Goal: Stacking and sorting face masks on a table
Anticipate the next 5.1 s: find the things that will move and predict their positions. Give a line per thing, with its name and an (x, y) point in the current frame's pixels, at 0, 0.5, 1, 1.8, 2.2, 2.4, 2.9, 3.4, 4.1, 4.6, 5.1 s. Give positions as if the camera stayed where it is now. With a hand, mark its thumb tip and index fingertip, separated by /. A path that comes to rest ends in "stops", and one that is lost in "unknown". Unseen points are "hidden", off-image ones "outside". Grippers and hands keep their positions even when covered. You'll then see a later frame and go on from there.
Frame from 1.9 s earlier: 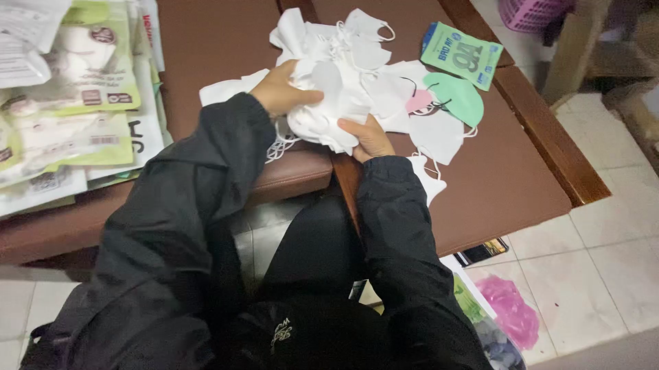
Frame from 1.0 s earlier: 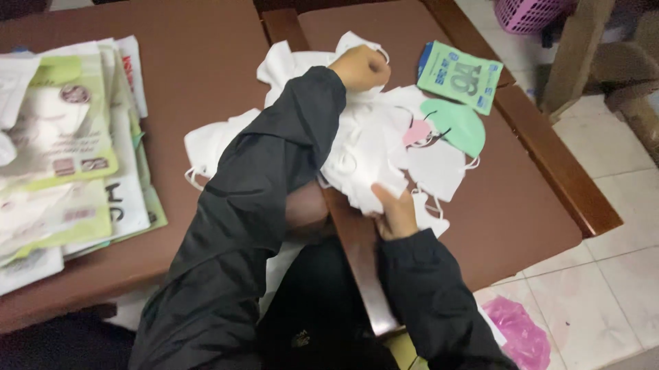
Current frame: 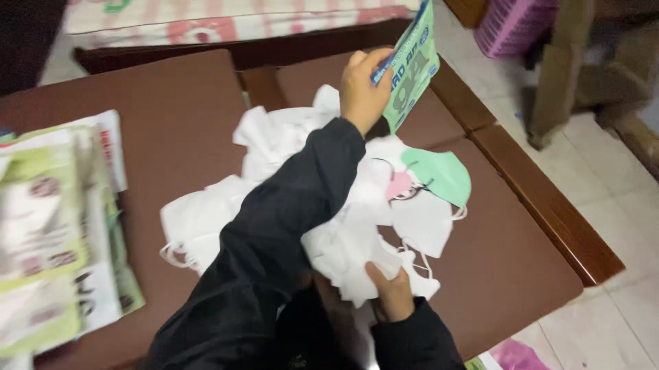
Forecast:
bunch of white face masks: (350, 252) (358, 244) (387, 251) (276, 270) (293, 256) (303, 286) (241, 324) (250, 319) (264, 280) (259, 266) hidden
green Bao An mask pouch: (412, 67) (188, 230) (161, 247) (163, 233) (160, 234) (128, 244) (177, 244) (117, 249) (142, 234) (131, 237) (184, 234)
left hand: (389, 70)/(393, 51) (197, 270)/(200, 263) (214, 280)/(215, 279) (207, 258)/(206, 265) (211, 263)/(210, 266) (176, 264)/(187, 277) (221, 273)/(212, 276) (178, 258)/(168, 275) (198, 260)/(203, 259) (208, 274)/(216, 270) (203, 305)/(202, 299)
right hand: (369, 264)/(373, 247) (370, 260)/(381, 251) (384, 260)/(403, 254) (288, 284)/(303, 271) (293, 275)/(314, 262) (282, 282)/(298, 262) (248, 307)/(235, 269) (262, 302)/(258, 279) (271, 280)/(279, 261) (249, 257)/(256, 239) (252, 247)/(255, 244)

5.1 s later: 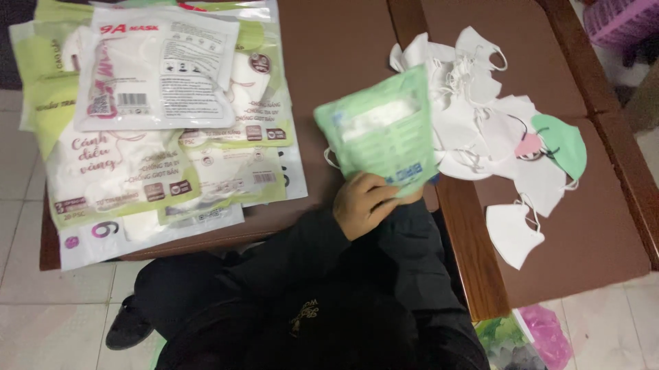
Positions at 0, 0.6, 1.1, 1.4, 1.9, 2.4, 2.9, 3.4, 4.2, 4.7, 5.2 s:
green Bao An mask pouch: (381, 134) (367, 145) (256, 113) (167, 59) (177, 57) stops
small pile of white face masks: hidden hidden hidden (363, 134) (363, 134) (382, 128) (423, 103) (480, 100) stops
neat stack of white face masks: hidden hidden hidden hidden hidden hidden hidden hidden (394, 96) (384, 83) (373, 78)
left hand: (401, 198)/(396, 193) (355, 192)/(356, 172) (258, 185)/(214, 151) (228, 208)/(175, 195) (370, 163)/(370, 162) (368, 141)/(327, 118) (398, 95)/(380, 72) (395, 91)/(391, 74) (383, 85)/(387, 72) (365, 79)/(358, 54) (354, 82)/(367, 74)
right hand: (384, 166)/(385, 164) (414, 181)/(417, 186) (329, 139)/(329, 115) (228, 69)/(233, 66) (395, 130)/(413, 119) (373, 127)/(399, 95) (441, 93)/(448, 82) (440, 97)/(446, 94) (440, 97)/(443, 102) (421, 118)/(450, 90) (410, 128)/(427, 107)

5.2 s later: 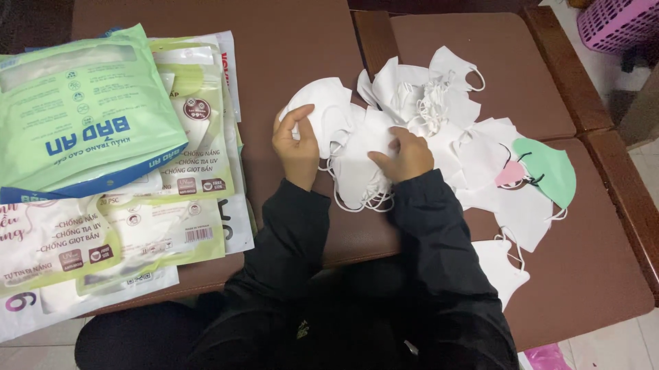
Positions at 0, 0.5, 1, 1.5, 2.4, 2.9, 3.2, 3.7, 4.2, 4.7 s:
neat stack of white face masks: (319, 113) (331, 128) (342, 137) (339, 135) (335, 130) (318, 122) (356, 137) (303, 105) (295, 105) (333, 128)
white face mask: hidden (385, 143) (374, 151) (374, 153) hidden hidden hidden hidden hidden hidden
white face mask: hidden hidden hidden hidden (389, 141) (411, 132) (373, 137) hidden hidden hidden
white face mask: hidden hidden hidden hidden hidden hidden hidden hidden (379, 97) (343, 126)
left hand: (300, 118)/(312, 110) (321, 115)/(328, 116) (348, 120)/(353, 123) (364, 134)/(358, 130) (322, 124)/(319, 103) (304, 122)/(318, 113) (350, 122)/(350, 124) (287, 119)/(293, 105) (276, 118)/(286, 106) (322, 116)/(324, 122)
right hand: (374, 156)/(391, 133) (403, 125)/(405, 125) (393, 131)/(392, 131) (393, 133)/(389, 128) (391, 146)/(406, 129) (436, 113)/(441, 114) (395, 122)/(398, 123) (351, 147)/(370, 120) (404, 108)/(406, 107) (363, 129)/(369, 113)

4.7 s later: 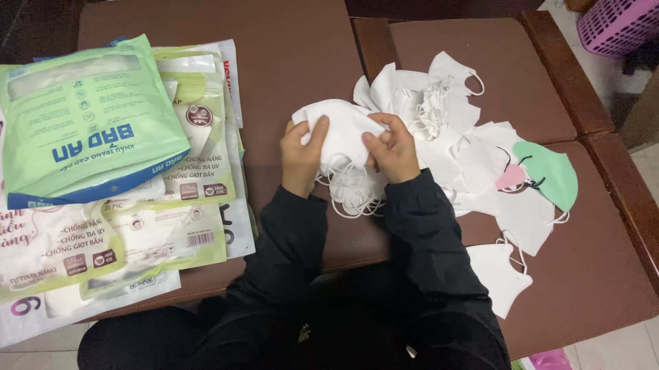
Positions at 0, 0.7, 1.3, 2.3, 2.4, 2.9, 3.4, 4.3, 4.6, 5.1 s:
neat stack of white face masks: (335, 134) (306, 122) (303, 114) (303, 117) (307, 119) (352, 173) (310, 121) (336, 143) (336, 152) (303, 123)
white face mask: hidden hidden hidden (376, 155) (388, 141) (355, 180) hidden hidden hidden hidden
left hand: (324, 123)/(326, 128) (291, 125)/(299, 117) (283, 120)/(284, 117) (286, 124)/(292, 112) (291, 124)/(299, 114) (359, 152)/(356, 154) (293, 121)/(281, 102) (318, 124)/(330, 130) (317, 129)/(334, 130) (283, 114)/(288, 112)
right hand: (365, 134)/(371, 119) (396, 121)/(399, 107) (353, 188)/(350, 154) (384, 139)/(388, 132) (396, 134)/(406, 127) (358, 157)/(368, 137) (356, 167)/(372, 131) (366, 138)/(372, 132) (351, 148)/(353, 138) (357, 173)/(360, 155)

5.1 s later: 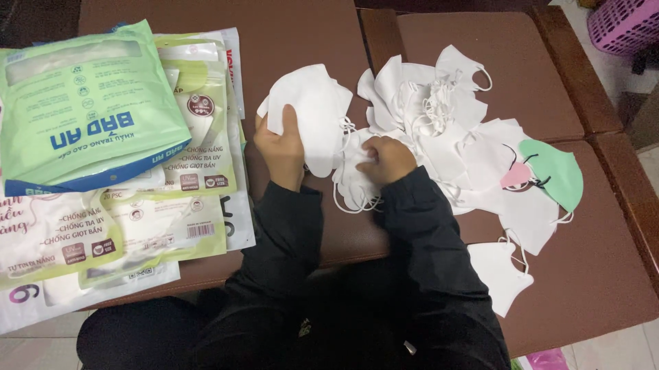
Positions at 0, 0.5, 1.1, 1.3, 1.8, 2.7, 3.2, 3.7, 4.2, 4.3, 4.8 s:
neat stack of white face masks: (307, 115) (321, 126) (310, 115) (313, 119) (306, 116) (306, 118) (307, 118) (344, 142) (352, 167) (349, 156) (320, 122)
white face mask: hidden hidden hidden hidden hidden hidden (378, 141) (373, 178) (350, 177) hidden hidden
left hand: (287, 105)/(291, 103) (307, 110)/(310, 116) (291, 104)/(290, 102) (297, 104)/(298, 102) (286, 101)/(285, 100) (287, 104)/(286, 101) (291, 105)/(291, 102) (335, 123)/(333, 126) (357, 160)/(354, 139) (338, 134)/(324, 99) (303, 121)/(300, 109)
right hand: (361, 167)/(364, 149) (396, 129)/(407, 119) (367, 168)/(369, 147) (372, 161)/(370, 152) (372, 159)/(372, 142) (351, 162)/(369, 127) (398, 141)/(411, 130) (388, 174)/(391, 157) (360, 148)/(375, 120) (364, 139)/(383, 112) (348, 168)/(359, 126)

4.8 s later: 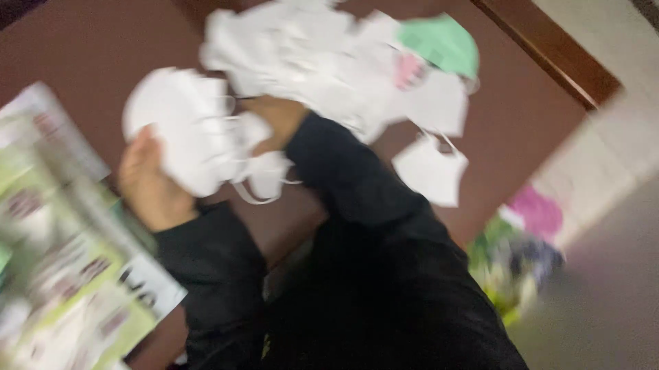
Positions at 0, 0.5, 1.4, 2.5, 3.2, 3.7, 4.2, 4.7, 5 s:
neat stack of white face masks: (180, 128) (193, 122) (215, 116) (214, 129) (163, 120) (164, 119) (239, 148) (238, 134) (235, 135)
white face mask: hidden hidden hidden hidden (269, 142) (278, 132) (249, 129) hidden hidden
left hand: (159, 138)/(149, 127) (161, 135)/(150, 122) (181, 112)/(178, 118) (188, 117)/(187, 126) (120, 121)/(121, 118) (129, 121)/(123, 121) (209, 125)/(207, 121) (207, 124)/(201, 121) (203, 121)/(194, 121)
right hand: (245, 156)/(234, 106) (261, 125)/(260, 109) (256, 78)/(259, 82) (292, 99)/(294, 94) (259, 138)/(263, 94) (274, 107)/(278, 90) (257, 84)/(267, 67) (297, 92)/(296, 61) (337, 99)/(332, 84)

